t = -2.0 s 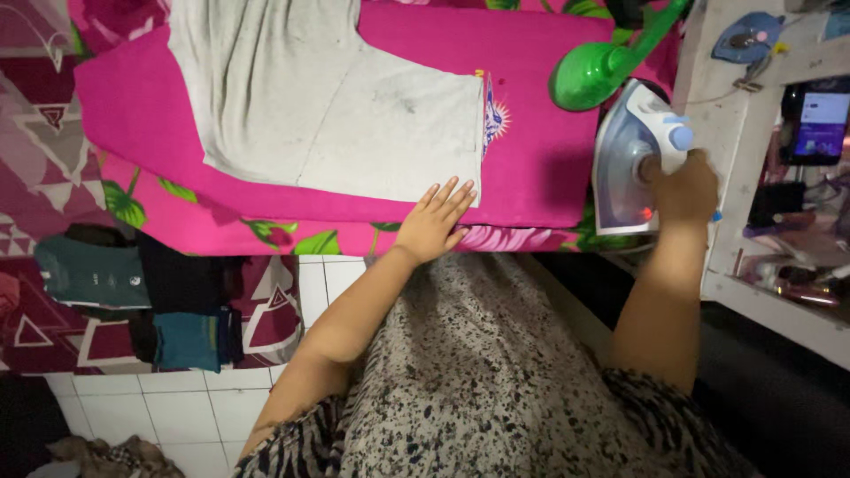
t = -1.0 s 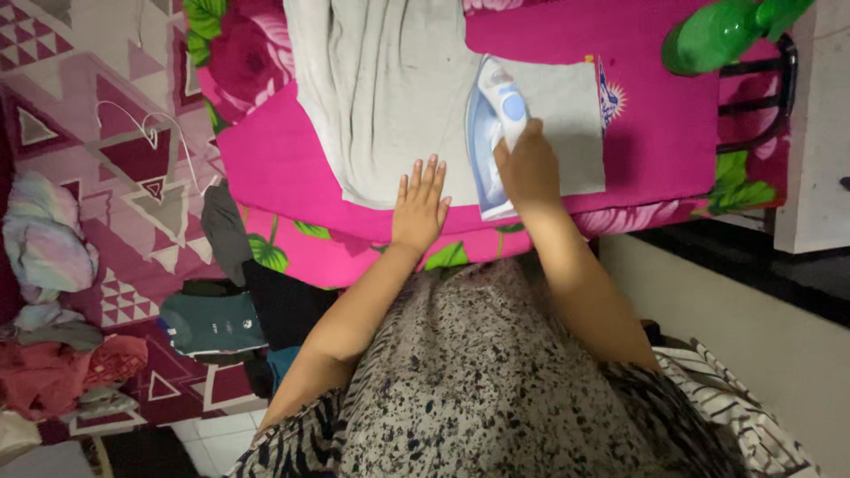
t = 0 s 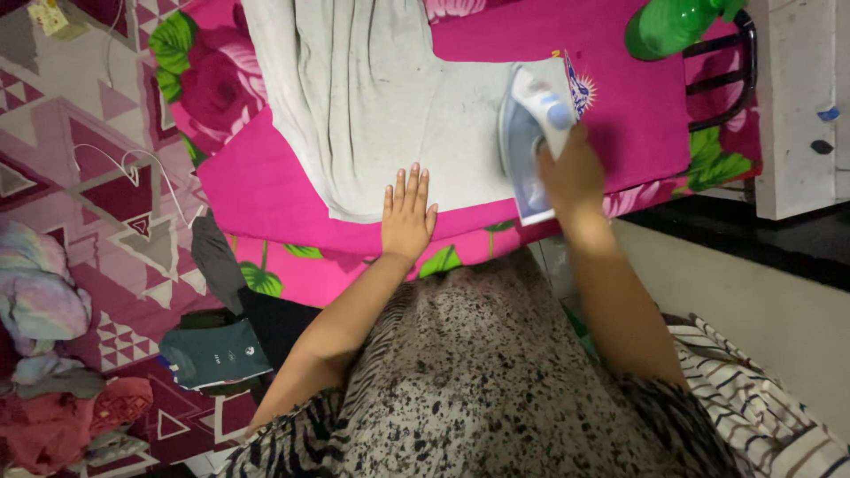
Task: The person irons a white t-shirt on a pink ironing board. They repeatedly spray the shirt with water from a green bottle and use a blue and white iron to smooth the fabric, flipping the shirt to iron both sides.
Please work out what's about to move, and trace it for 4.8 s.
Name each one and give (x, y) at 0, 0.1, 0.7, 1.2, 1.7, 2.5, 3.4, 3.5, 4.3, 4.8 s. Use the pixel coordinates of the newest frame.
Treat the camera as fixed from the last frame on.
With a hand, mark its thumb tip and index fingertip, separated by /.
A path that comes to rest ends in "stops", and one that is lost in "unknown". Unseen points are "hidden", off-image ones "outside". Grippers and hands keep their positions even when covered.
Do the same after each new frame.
white t-shirt: (379, 106) (379, 106) (379, 106) (379, 106) (379, 106) (379, 106) (400, 130) (394, 125) (402, 117) (442, 71)
blue and white iron: (537, 139) (555, 128) (553, 154) (470, 135) (445, 144) (412, 195) (502, 122) (493, 160) (575, 146) (739, 127)
left hand: (434, 205)/(423, 170) (434, 204)/(423, 170) (434, 205)/(421, 170) (419, 219)/(409, 183) (396, 222)/(377, 190) (339, 210)/(332, 214) (346, 200)/(339, 204) (354, 196)/(341, 201) (380, 180)/(358, 187) (487, 122)/(479, 117)
right hand: (542, 146)/(567, 131) (562, 135)/(588, 123) (563, 157)/(586, 141) (479, 139)/(499, 121) (458, 145)/(473, 124) (436, 199)/(428, 184) (521, 120)/(520, 83) (518, 163)/(513, 130) (586, 147)/(621, 126) (742, 128)/(779, 108)

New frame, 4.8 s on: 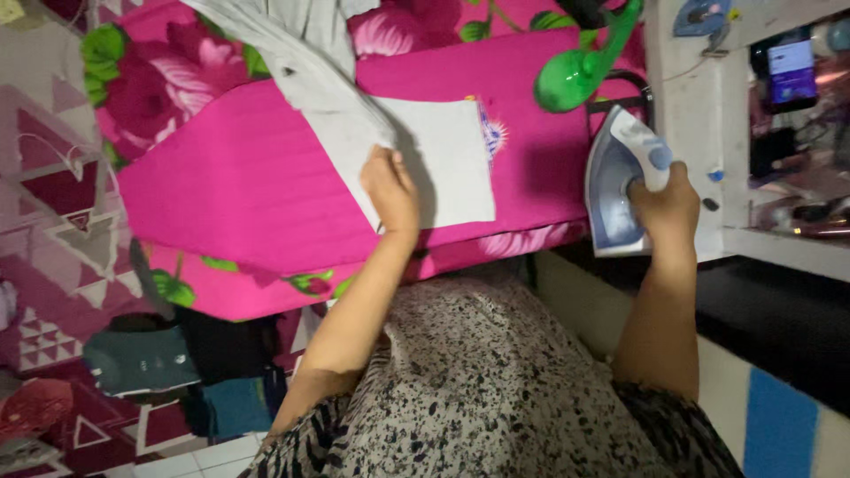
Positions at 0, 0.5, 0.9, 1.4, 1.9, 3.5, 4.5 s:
white t-shirt: (359, 106) (398, 95) (391, 131) (269, 155) (256, 133) outside (276, 110)
blue and white iron: (624, 182) (636, 142) stops
left hand: (397, 157)/(391, 151) (465, 177)/(457, 176) (411, 213)/(389, 201) (259, 295)/(234, 289) (197, 300)/(190, 287) outside (306, 193)/(292, 188)
right hand: (630, 183)/(664, 168) (647, 139)/(684, 118) (479, 143)/(475, 128) (298, 120)/(278, 111) (268, 119)/(250, 121) outside (481, 127)/(483, 131)

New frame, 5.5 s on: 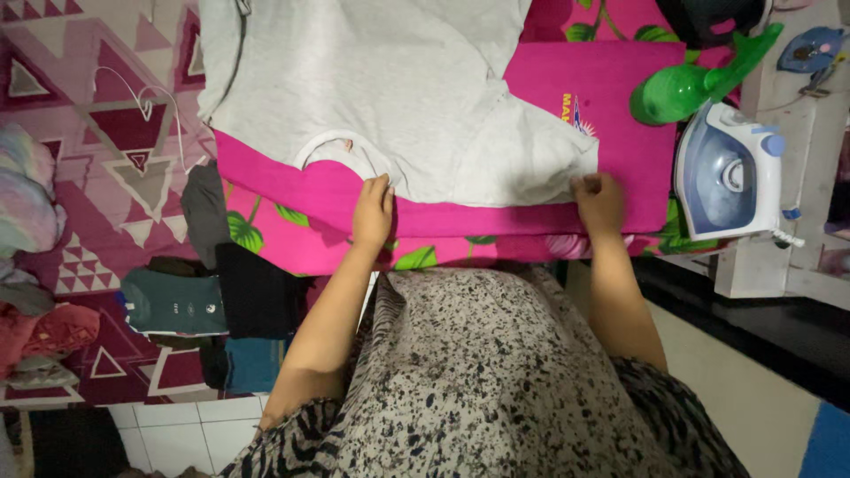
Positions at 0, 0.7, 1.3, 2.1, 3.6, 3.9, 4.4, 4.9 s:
white t-shirt: (379, 93) (384, 84) (396, 92) (392, 95) (401, 62) (402, 60) (401, 90) (401, 90)
green spray bottle: (691, 89) (691, 89) (691, 89) (691, 89) (691, 89) (691, 89) (691, 89) (656, 141)
left hand: (391, 189)/(387, 177) (411, 193)/(388, 173) (542, 220)/(554, 200) (579, 229)/(588, 221) (573, 160)/(598, 133) (568, 160)/(597, 131) (570, 176)/(584, 138) (568, 205)/(583, 172)
right hand: (575, 181)/(586, 182) (594, 193)/(598, 192) (581, 153)/(593, 148) (592, 143)/(599, 137) (588, 183)/(592, 197) (601, 188)/(608, 199) (625, 151)/(657, 138) (643, 127)/(675, 74)

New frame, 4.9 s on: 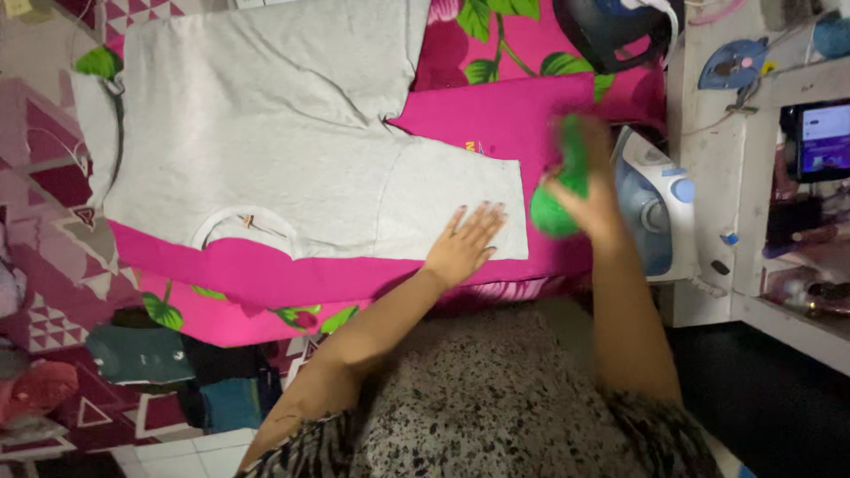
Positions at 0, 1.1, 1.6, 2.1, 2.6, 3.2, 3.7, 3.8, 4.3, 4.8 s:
white t-shirt: (279, 139) (279, 139) (279, 139) (279, 139) (279, 139) (279, 139) (279, 139) (279, 139) (279, 139) (315, 181)
blue and white iron: (657, 206) (657, 206) (657, 206) (644, 224) (484, 192) (476, 194) (499, 259) (502, 268) (458, 198) (435, 246)
green spray bottle: (560, 193) (535, 273) (586, 114) stops
left hand: (493, 250)/(503, 215) (383, 282)/(380, 260) (482, 268)/(486, 229) (470, 278)/(482, 247) (429, 275)/(432, 243) (428, 273)/(431, 242) (421, 274)/(429, 245) (419, 275)/(426, 247) (408, 283)/(409, 256) (330, 248)/(293, 249)
right hand: (548, 177)/(570, 123) (501, 251)/(498, 230) (604, 133)/(663, 69) (643, 218)/(680, 210) (477, 192)/(504, 168) (469, 190)/(493, 169) (500, 271)/(501, 242) (499, 284)/(506, 258) (447, 195)/(471, 161) (432, 261)/(440, 234)

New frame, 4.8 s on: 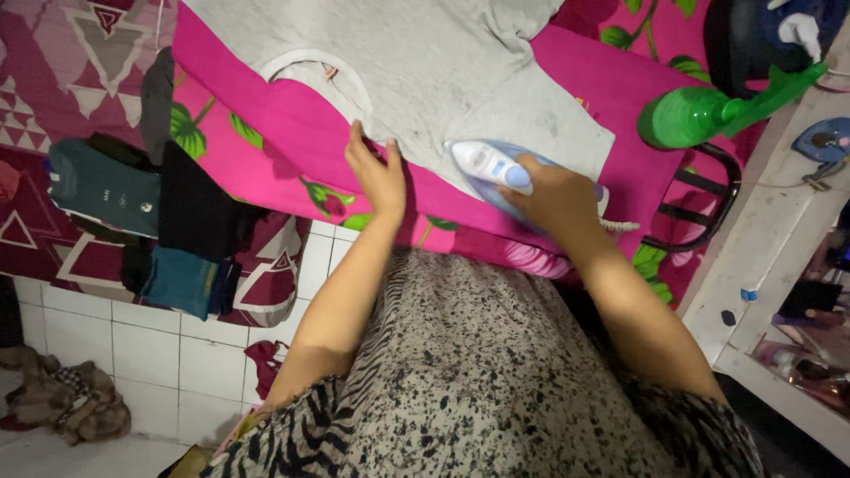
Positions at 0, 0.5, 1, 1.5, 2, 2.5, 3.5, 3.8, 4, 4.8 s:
white t-shirt: (412, 66) (410, 59) (409, 55) (408, 54) (405, 53) (396, 49) (386, 20) (386, 16) stops
blue and white iron: (507, 179) (493, 192) (465, 151) (453, 161) (396, 140) (405, 161) (507, 135) (407, 167) (397, 170) (514, 204)
left hand: (391, 143)/(356, 126) (369, 129)/(355, 134) (366, 131)/(337, 121) (357, 137)/(347, 134) (357, 144)/(348, 138) (351, 146)/(345, 141) (349, 145)/(343, 142) (349, 145)/(340, 139) (348, 149)/(337, 145) (381, 145)/(370, 121)
right hand: (501, 191)/(519, 169) (487, 210)/(497, 182) (461, 164)/(476, 139) (451, 172)/(466, 152) (395, 150)/(412, 124) (408, 164)/(432, 150) (510, 123)/(534, 105) (402, 171)/(421, 146) (394, 179)/(417, 155) (507, 210)/(528, 187)

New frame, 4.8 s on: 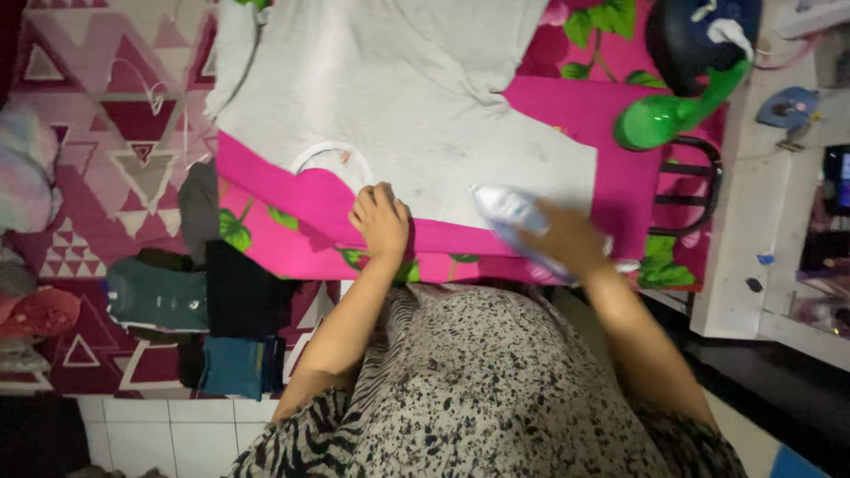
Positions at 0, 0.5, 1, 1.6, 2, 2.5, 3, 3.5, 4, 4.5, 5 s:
white t-shirt: (385, 100) (386, 93) (386, 93) (398, 100) (390, 98) (400, 191) (379, 281) (409, 428) (473, 305) (444, 174) (431, 169)
blue and white iron: (525, 226) (616, 236) (695, 208) (709, 214) stops
left hand: (398, 203)/(385, 186) (506, 216)/(510, 190) (535, 246)/(551, 212) (388, 208)/(394, 190) (373, 195)/(370, 184) (373, 339)/(377, 340) outside outside (282, 300)/(278, 293) (365, 95)/(356, 93) (485, 190)/(494, 157)
right hand: (520, 233)/(533, 209) (623, 228)/(650, 222) (709, 193)/(732, 192) (557, 235)/(555, 222) (577, 201)/(579, 191) (485, 170)/(481, 167) (413, 243)/(393, 239) (475, 310)/(461, 306) (674, 241)/(669, 236) (596, 146)/(599, 148) (545, 203)/(561, 210)

